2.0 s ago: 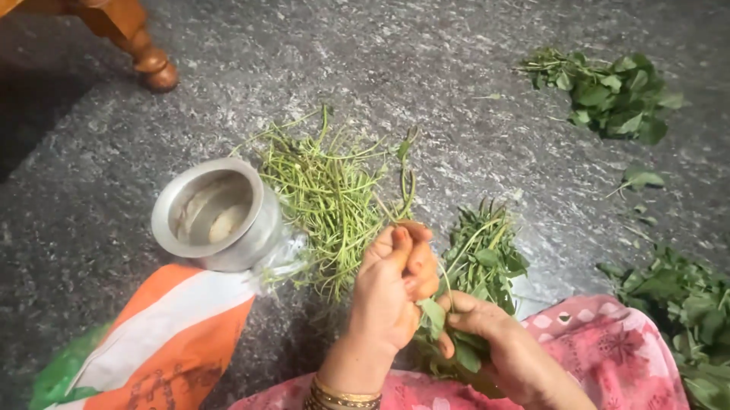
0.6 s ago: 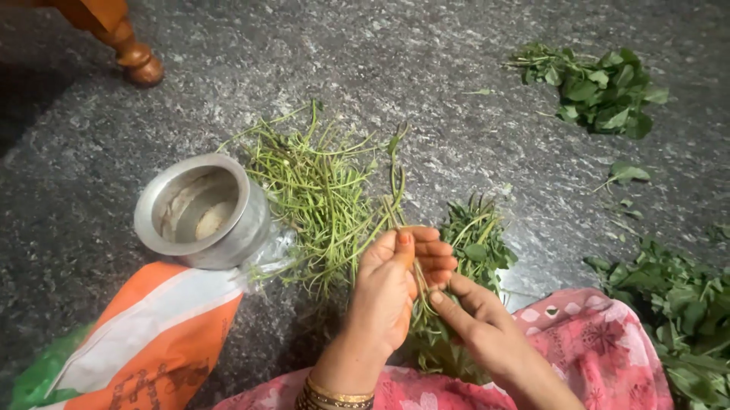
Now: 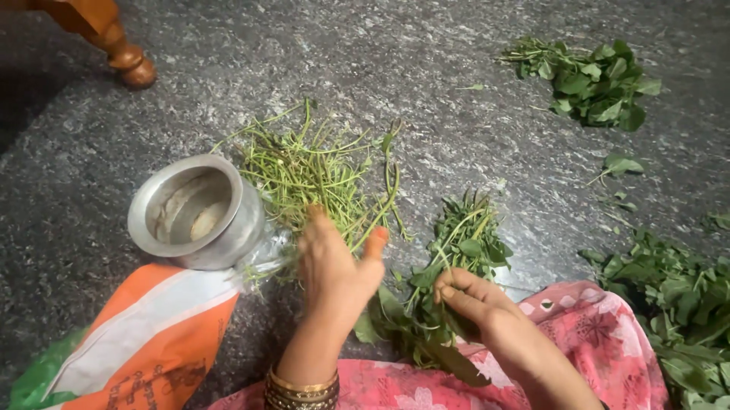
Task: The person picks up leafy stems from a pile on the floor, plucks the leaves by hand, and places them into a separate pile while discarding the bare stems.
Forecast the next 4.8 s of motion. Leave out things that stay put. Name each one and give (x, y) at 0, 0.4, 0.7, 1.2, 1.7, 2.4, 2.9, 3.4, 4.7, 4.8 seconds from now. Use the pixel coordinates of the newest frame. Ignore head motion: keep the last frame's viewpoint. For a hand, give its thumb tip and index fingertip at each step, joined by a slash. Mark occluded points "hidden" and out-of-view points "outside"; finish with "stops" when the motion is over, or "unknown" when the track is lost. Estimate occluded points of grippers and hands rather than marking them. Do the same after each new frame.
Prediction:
long slender leafy stem: hidden hidden hidden (443, 274) (505, 224) (449, 198) (463, 215) (495, 239) (446, 260) (455, 261)
handful of plucked green leaves: (462, 322) (460, 336) (502, 310) hidden hidden hidden hidden hidden hidden hidden
left hand: (386, 227)/(360, 209) (430, 268)/(433, 274) (392, 238)/(391, 232) (431, 311)/(424, 306) (463, 274)/(457, 252) (436, 240)/(440, 240) (447, 250)/(454, 254) (466, 273)/(464, 273) (458, 280)/(443, 268) (464, 292)/(441, 265)
right hand: (444, 295)/(438, 302) (440, 304)/(435, 317) (489, 282)/(483, 298) (665, 301)/(681, 302) (570, 268)/(574, 261) (488, 276)/(484, 265) (533, 267)/(527, 245) (494, 262)/(486, 246) (482, 262)/(466, 268) (469, 269)/(458, 274)

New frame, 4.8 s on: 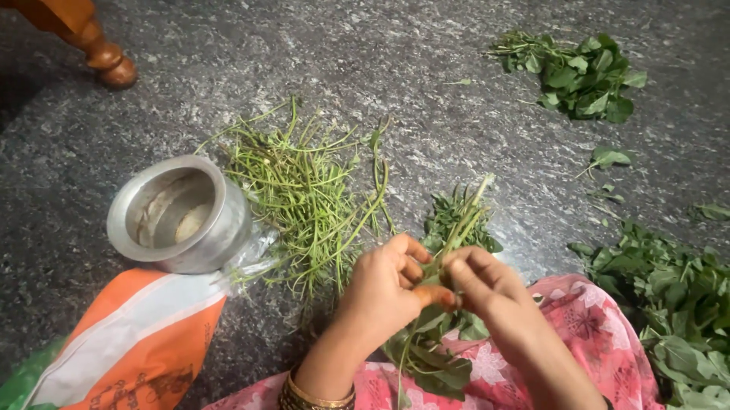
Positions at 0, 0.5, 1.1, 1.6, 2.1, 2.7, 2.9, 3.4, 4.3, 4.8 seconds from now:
long slender leafy stem: (439, 260) (416, 259) (378, 249) (365, 235) (398, 238) (392, 216) (404, 215) (394, 216) (378, 211) (371, 208)
handful of plucked green leaves: hidden hidden (453, 304) (448, 320) (459, 303) hidden hidden hidden hidden hidden
left hand: (448, 292)/(425, 264) (433, 264)/(429, 267) (373, 212)/(398, 223) (341, 202)/(369, 196) (410, 258)/(412, 262) (410, 238)/(413, 252) (417, 244)/(422, 262) (409, 243)/(415, 263) (393, 226)/(405, 246) (389, 224)/(401, 243)
right hand: (454, 267)/(443, 273) (427, 294)/(422, 296) (450, 281)/(439, 286) (422, 334)/(414, 337) (429, 300)/(428, 311) (446, 300)/(437, 311) (451, 301)/(444, 319) (460, 286)/(446, 295) (450, 303)/(441, 316) (458, 301)/(455, 316)

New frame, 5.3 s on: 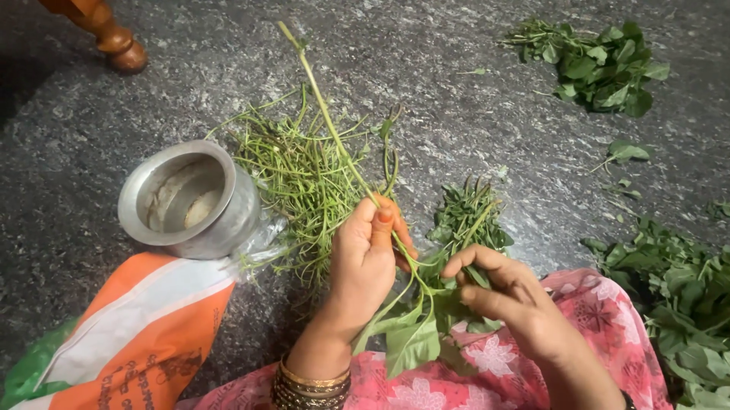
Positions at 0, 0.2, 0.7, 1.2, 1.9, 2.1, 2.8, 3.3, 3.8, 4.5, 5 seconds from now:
long slender leafy stem: (372, 199) (371, 199) (339, 200) (363, 199) (365, 200) (362, 196) (322, 201) (320, 202) (328, 198) (310, 193) (312, 193)
handful of plucked green leaves: (477, 279) (474, 291) (478, 302) (482, 285) (472, 329) (468, 325) (466, 319) (461, 318) (457, 316) (453, 326) (459, 327)
left hand: (386, 204)/(401, 224) (384, 204)/(400, 223) (360, 205)/(374, 217) (375, 201)/(391, 217) (384, 207)/(399, 222) (387, 208)/(401, 224) (368, 206)/(384, 214) (376, 209)/(390, 217) (387, 211)/(399, 221) (368, 206)/(380, 213) (366, 206)/(379, 213)
right hand: (464, 298)/(449, 281) (442, 315)/(435, 287) (452, 317)/(455, 313) (468, 273)/(463, 270) (446, 299)/(446, 310) (448, 298)/(443, 310) (458, 278)/(424, 269) (460, 266)/(430, 274) (447, 272)/(438, 285) (429, 290)/(418, 300) (440, 296)/(437, 310)

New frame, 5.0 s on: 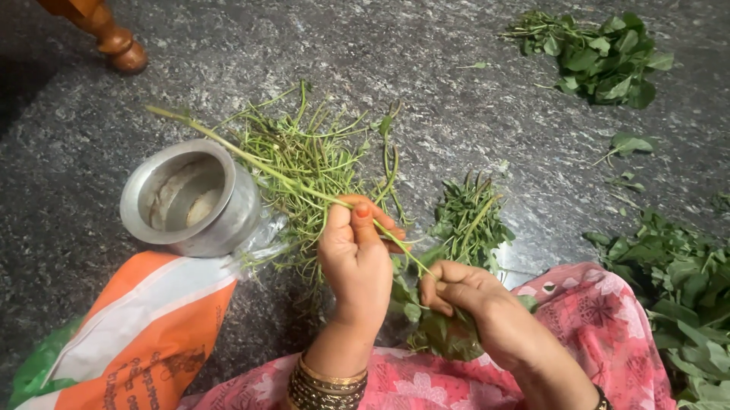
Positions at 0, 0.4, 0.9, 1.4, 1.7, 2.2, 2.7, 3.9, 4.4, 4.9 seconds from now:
long slender leafy stem: (310, 191) (319, 196) (311, 194) (327, 183) (329, 174) (379, 223) stops
thick leafy stem with pale base: hidden hidden hidden hidden hidden (482, 238) (482, 238) (483, 286) (485, 243) (415, 244)
handful of plucked green leaves: (459, 323) (451, 324) (442, 324) (447, 330) (451, 335) hidden hidden hidden hidden hidden
left hand: (364, 204)/(376, 210) (366, 203)/(379, 211) (361, 202)/(376, 209) (375, 199)/(389, 210) (377, 204)/(388, 217) (437, 273)/(422, 250) (499, 310)/(476, 271) (484, 360)/(470, 342) (475, 270)/(461, 246) (417, 228)/(431, 201)
right hand: (439, 293)/(436, 307) (431, 280)/(416, 274) (425, 286)/(420, 310) (431, 298)/(421, 316) (440, 304)/(436, 333) (693, 287)/(696, 275) (588, 261)/(588, 240) (508, 246)/(520, 229) (501, 247)/(493, 223) (500, 247)/(493, 235)

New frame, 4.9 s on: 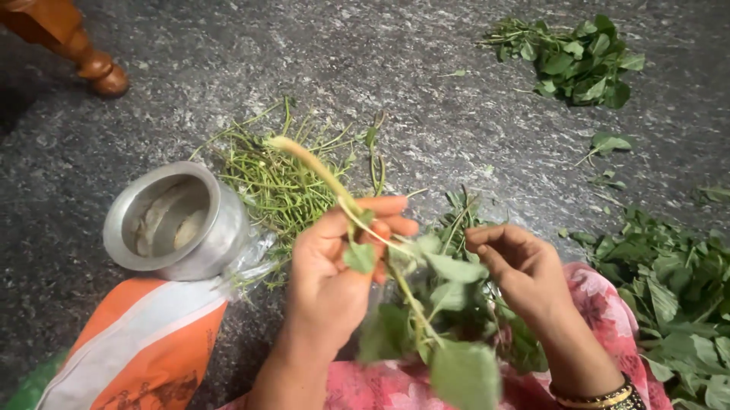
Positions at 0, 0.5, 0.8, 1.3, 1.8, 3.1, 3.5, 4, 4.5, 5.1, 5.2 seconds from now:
thick leafy stem with pale base: (386, 256) (423, 263) (421, 272) (417, 279) (402, 275) (396, 284) (391, 283) (365, 271) (395, 277) (402, 276) (405, 276)
handful of plucked green leaves: hidden hidden hidden hidden hidden hidden hidden (475, 251) (429, 278) stops
left hand: (388, 239)/(401, 212) (422, 264)/(415, 258) (423, 286)/(424, 230) (443, 267)/(428, 244) (407, 242)/(405, 248) (413, 246)/(406, 250) (403, 238)/(400, 248) (343, 207)/(359, 218) (391, 222)/(399, 236) (388, 223)/(397, 231) (390, 222)/(399, 230)
right hand: (479, 251)/(471, 240) (447, 263)/(446, 249) (434, 268)/(440, 250) (439, 275)/(437, 263) (428, 288)/(425, 281) (423, 274)/(423, 270) (434, 271)/(432, 272) (468, 254)/(463, 247) (402, 304)/(412, 277) (398, 296)/(402, 265) (401, 292)/(401, 260)

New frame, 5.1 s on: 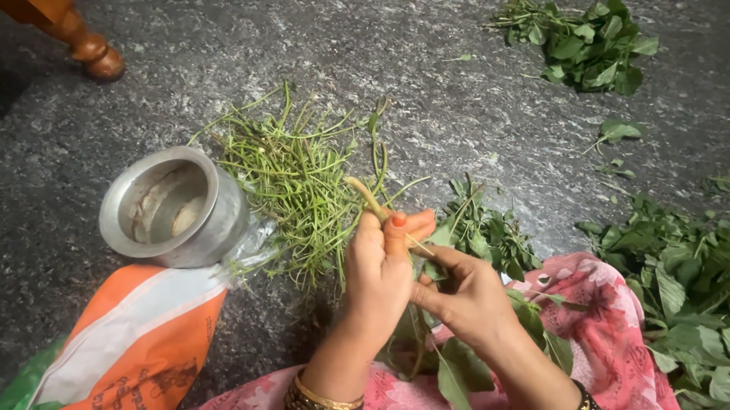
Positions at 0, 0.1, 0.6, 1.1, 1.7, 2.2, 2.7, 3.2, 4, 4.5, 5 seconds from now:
thick leafy stem with pale base: (408, 268) (411, 268) (411, 269) (383, 275) (389, 281) (393, 283) (365, 281) (382, 284) (361, 277) (374, 260) (400, 237)
handful of plucked green leaves: (435, 271) (434, 270) (440, 273) (457, 275) (441, 267) (437, 294) (449, 292) hidden hidden (426, 311) (458, 310)
left hand: (395, 212)/(403, 221) (397, 212)/(406, 220) (393, 210)/(407, 219) (354, 206)/(376, 221) (361, 200)/(379, 217) (362, 200)/(381, 219) (334, 193)/(351, 211) (337, 188)/(352, 209) (304, 192)/(316, 205) (324, 199)/(332, 200) (407, 232)/(412, 232)
right hand: (404, 287)/(408, 257) (407, 284)/(407, 251) (415, 268)/(410, 267) (447, 273)/(441, 274) (435, 265)/(421, 261) (408, 316)/(402, 301) (425, 306)/(426, 308) (407, 304)/(401, 317) (420, 304)/(413, 319) (395, 318)/(405, 323) (440, 267)/(437, 286)

